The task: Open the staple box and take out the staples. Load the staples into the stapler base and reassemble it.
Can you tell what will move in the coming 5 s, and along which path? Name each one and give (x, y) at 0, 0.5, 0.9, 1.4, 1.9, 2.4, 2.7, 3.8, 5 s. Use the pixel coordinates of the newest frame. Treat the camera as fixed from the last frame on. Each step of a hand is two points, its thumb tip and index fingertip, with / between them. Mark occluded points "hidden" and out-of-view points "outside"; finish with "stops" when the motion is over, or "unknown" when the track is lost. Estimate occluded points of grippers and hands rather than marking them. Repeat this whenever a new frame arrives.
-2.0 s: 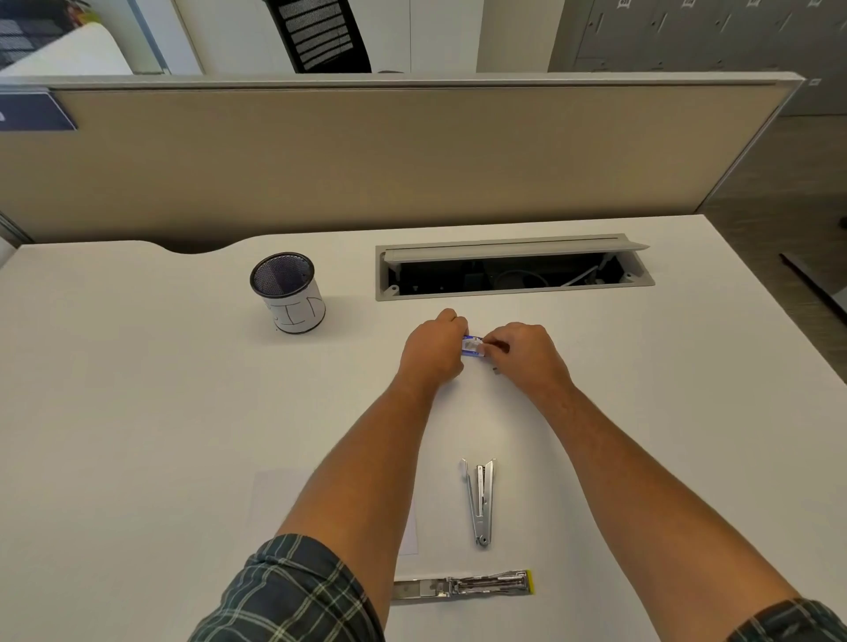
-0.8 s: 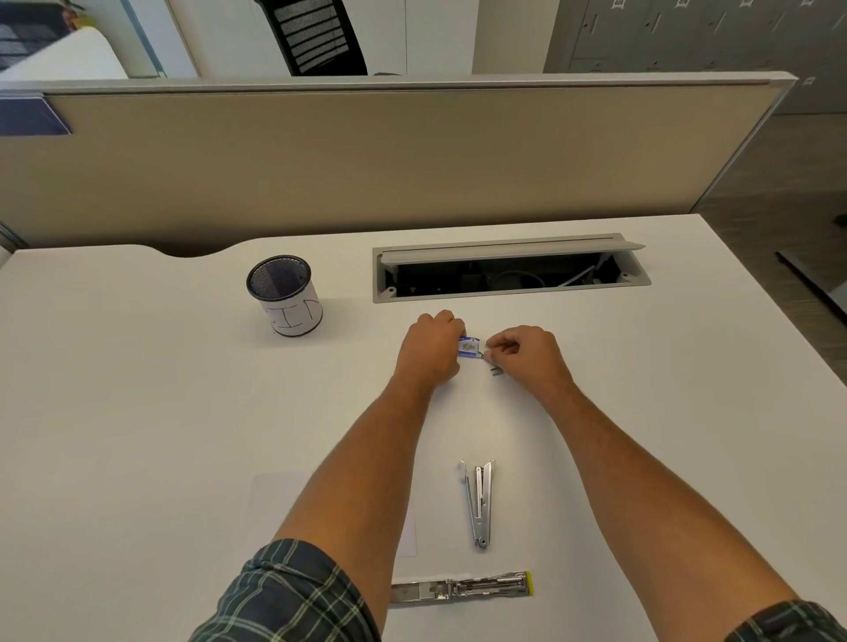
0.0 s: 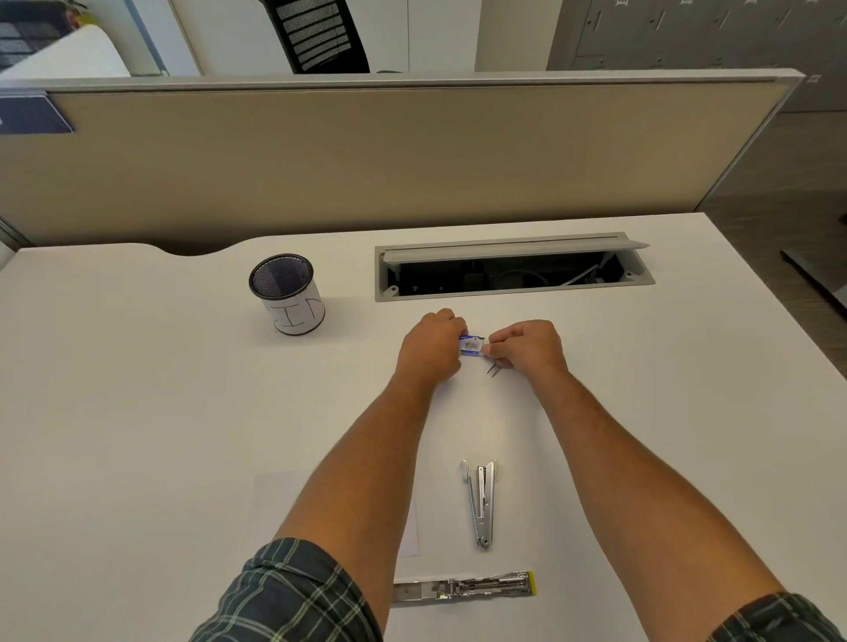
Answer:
small blue staple box: (470, 345) (469, 345) (465, 341) (458, 317) stops
strip of staples: (494, 371) (494, 371) (494, 371) (494, 371) (494, 371) (494, 371) (484, 368) (469, 468) hidden
yellow-tipped metal stapler: (451, 589) (451, 589) (451, 589) (451, 589) (451, 589) (451, 589) (451, 589) (451, 589) (461, 574)
left hand: (466, 351)/(464, 329) (462, 350)/(463, 331) (461, 344)/(459, 326) (444, 319)/(437, 304) (446, 323)/(439, 307) (450, 348)/(441, 328) (467, 376)/(460, 357) (460, 464)/(467, 475) (429, 589)/(444, 578)
right hand: (484, 346)/(494, 343) (484, 338)/(491, 343) (482, 340)/(484, 335) (476, 323)/(480, 311) (478, 323)/(482, 311) (490, 348)/(489, 335) (485, 382)/(479, 356) (484, 466)/(469, 458) (487, 591)/(478, 576)

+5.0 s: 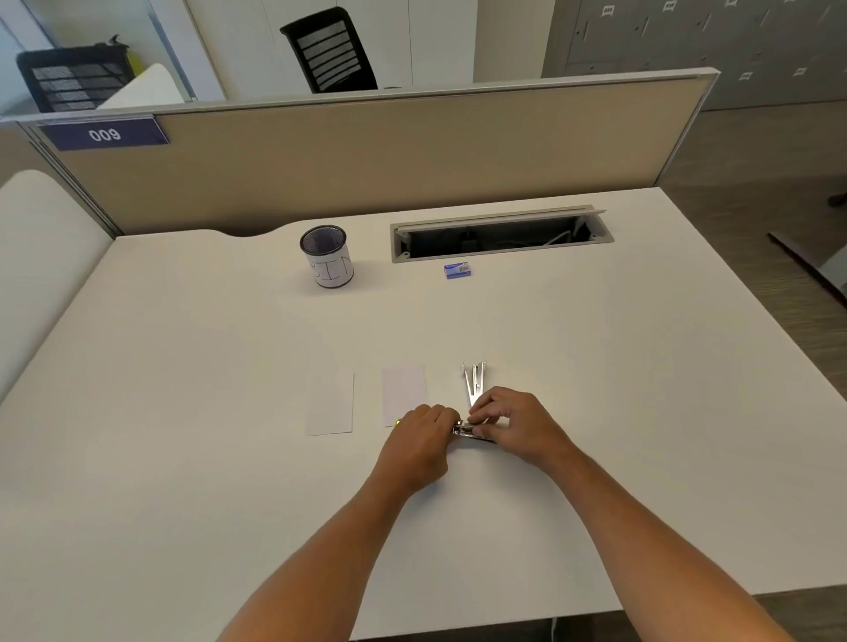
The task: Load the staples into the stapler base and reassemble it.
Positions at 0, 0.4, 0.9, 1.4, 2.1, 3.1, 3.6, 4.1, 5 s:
yellow-tipped metal stapler: (461, 429) (456, 420) (453, 413) (453, 412) (455, 409) (451, 410) (464, 397) (487, 398) (478, 386)
left hand: (438, 434)/(448, 429) (440, 426)/(445, 417) (443, 418)/(440, 411) (447, 418)/(445, 408) (447, 416)/(444, 407) (442, 416)/(441, 404) (435, 413)/(445, 396) (448, 402)/(466, 389) (465, 383)/(468, 366)
right hand: (477, 432)/(471, 423) (473, 419)/(470, 411) (467, 409)/(461, 407) (471, 410)/(464, 407) (469, 409)/(466, 405) (463, 408)/(457, 406) (478, 408)/(474, 394) (491, 411)/(486, 400) (483, 396)/(477, 380)

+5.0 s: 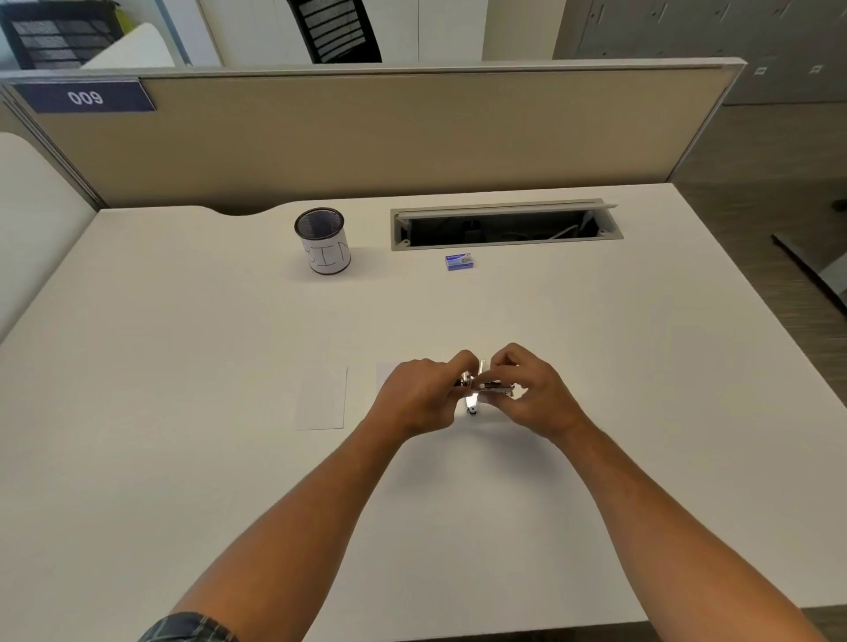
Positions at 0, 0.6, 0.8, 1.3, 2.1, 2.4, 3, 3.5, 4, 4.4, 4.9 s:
yellow-tipped metal stapler: (476, 387) (471, 384) (465, 384) (477, 381) (475, 385) (470, 387) (480, 402) (479, 390) (467, 398) stops
left hand: (464, 384)/(468, 366) (460, 383)/(463, 365) (455, 383)/(457, 365) (437, 383)/(478, 372) (441, 389)/(470, 374) (449, 391)/(460, 381) (450, 387)/(444, 379) (478, 394)/(481, 373) (467, 413)/(479, 399) (462, 412)/(476, 403) (463, 409)/(476, 409)
right hand: (482, 398)/(477, 380) (474, 398)/(475, 386) (484, 398)/(489, 383) (487, 393)/(482, 378) (490, 384)/(485, 381) (483, 388)/(483, 393) (507, 381)/(509, 381) (490, 377)/(494, 379) (457, 400)/(476, 381) (454, 377)/(455, 380) (456, 379)/(460, 384)

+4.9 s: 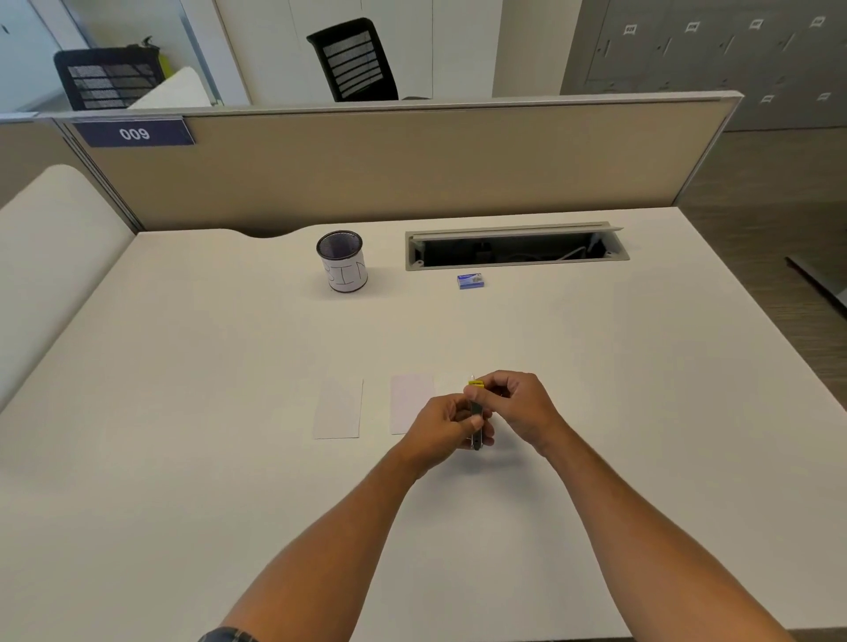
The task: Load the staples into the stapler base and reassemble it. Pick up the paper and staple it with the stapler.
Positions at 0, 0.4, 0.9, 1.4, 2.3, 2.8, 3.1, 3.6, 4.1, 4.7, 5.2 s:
yellow-tipped metal stapler: (476, 413) (478, 416) (488, 415) (475, 400) (449, 404) (440, 412) (439, 385) (462, 371) (465, 366) (464, 368) (479, 362)
small white paper slip: (339, 408) (339, 408) (339, 408) (339, 408) (348, 403) (344, 391) (382, 383) (416, 382) (424, 383) (426, 381) (421, 376)
left hand: (474, 420)/(486, 420) (477, 421)/(489, 421) (487, 415)/(499, 414) (465, 389)/(458, 415) (343, 405)/(325, 400) (333, 406)/(338, 408) (380, 379)/(368, 380) (413, 381)/(407, 379) (417, 378)/(407, 380) (415, 376)/(415, 379) (408, 377)/(413, 375)
right hand: (467, 390)/(471, 395) (471, 393)/(473, 397) (483, 392)/(482, 392) (470, 382)/(472, 381) (422, 408)/(433, 400) (413, 399)/(425, 398) (409, 377)/(424, 387) (428, 371)/(458, 387) (433, 373)/(438, 370) (466, 379)/(441, 373) (443, 357)/(445, 368)

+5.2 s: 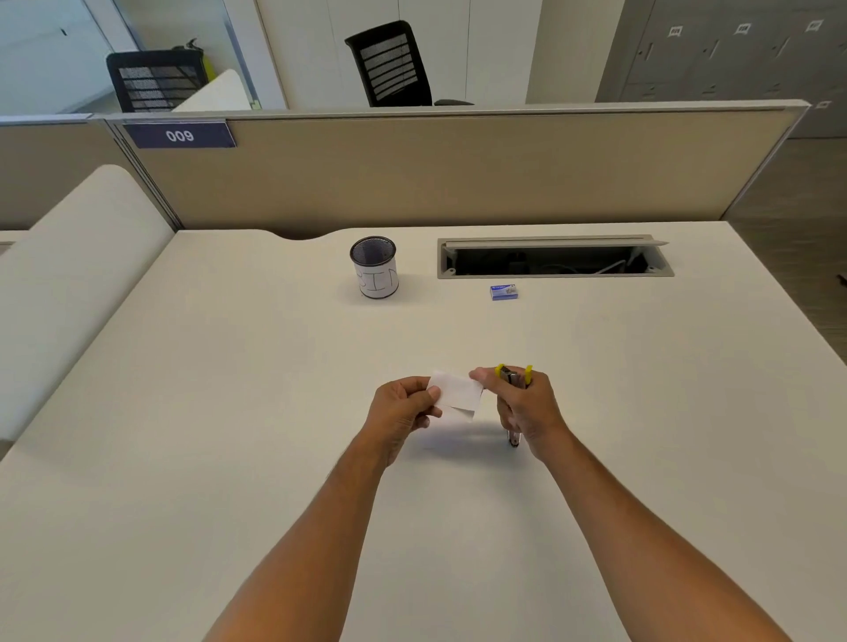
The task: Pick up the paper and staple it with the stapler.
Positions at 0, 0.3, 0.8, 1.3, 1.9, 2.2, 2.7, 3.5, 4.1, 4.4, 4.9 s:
yellow-tipped metal stapler: (515, 381) (507, 384) (499, 380) (500, 382) (514, 374) (505, 390) (465, 421) (461, 410) (474, 412) (471, 405) (464, 405)
small white paper slip: (455, 393) (455, 392) (465, 403) (469, 401) (465, 396) (444, 374) (442, 362) (447, 363) (440, 361) stops
left hand: (440, 392)/(445, 390) (439, 385)/(447, 388) (451, 405)/(455, 400) (450, 393)/(453, 394) (450, 401)/(448, 404) (436, 387)/(433, 391) (434, 372)/(432, 380) (442, 375)/(440, 381) (440, 375)/(437, 383) (434, 376)/(434, 383) (432, 373)/(430, 380)
right hand: (478, 374)/(479, 385) (468, 385)/(475, 387) (461, 381)/(487, 401) (461, 394)/(474, 392) (480, 356)/(495, 391) (504, 350)/(481, 377) (441, 402)/(440, 406) (445, 401)/(447, 382) (461, 368)/(447, 385) (471, 367)/(441, 388) (452, 380)/(442, 381)

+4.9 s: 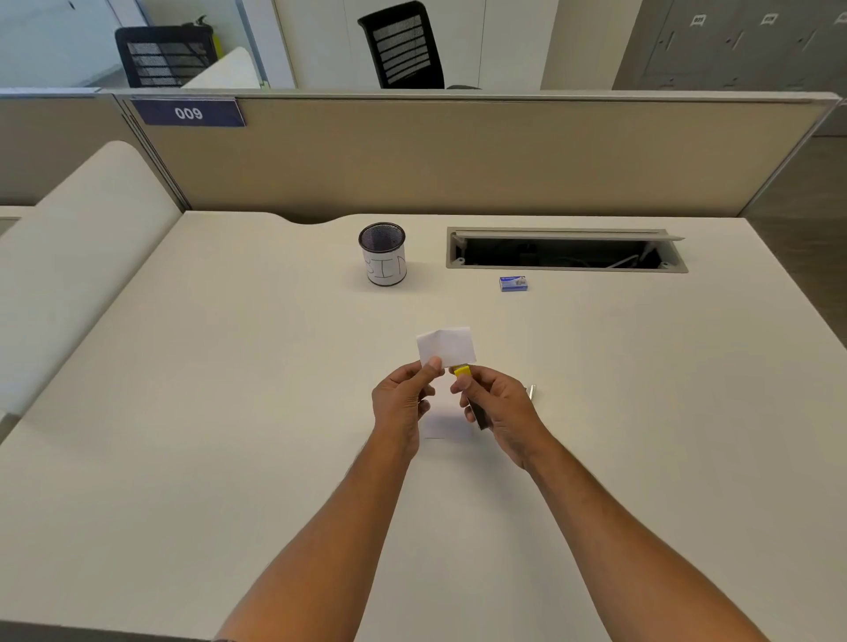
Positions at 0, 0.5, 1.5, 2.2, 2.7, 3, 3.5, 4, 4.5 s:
yellow-tipped metal stapler: (471, 396) (466, 393) (475, 390) (478, 389) (480, 391) (481, 390) (486, 392) (485, 396) (487, 387)
small white paper slip: (447, 347) (453, 347) (462, 353) (463, 354) (467, 358) (465, 355) (466, 357) (468, 364) (467, 355)
left hand: (440, 363)/(437, 369) (445, 364)/(441, 370) (458, 372)/(454, 381) (446, 359)/(456, 365) (450, 363)/(459, 371) (458, 358)/(466, 375) (471, 362)/(470, 383) (472, 376)/(470, 377) (455, 359)/(467, 361)
right hand: (461, 371)/(449, 371) (453, 380)/(448, 366) (466, 362)/(457, 375) (466, 359)/(460, 375) (467, 361)/(462, 375) (466, 359)/(466, 379) (465, 360)/(476, 388) (464, 374)/(471, 392) (476, 359)/(467, 374)

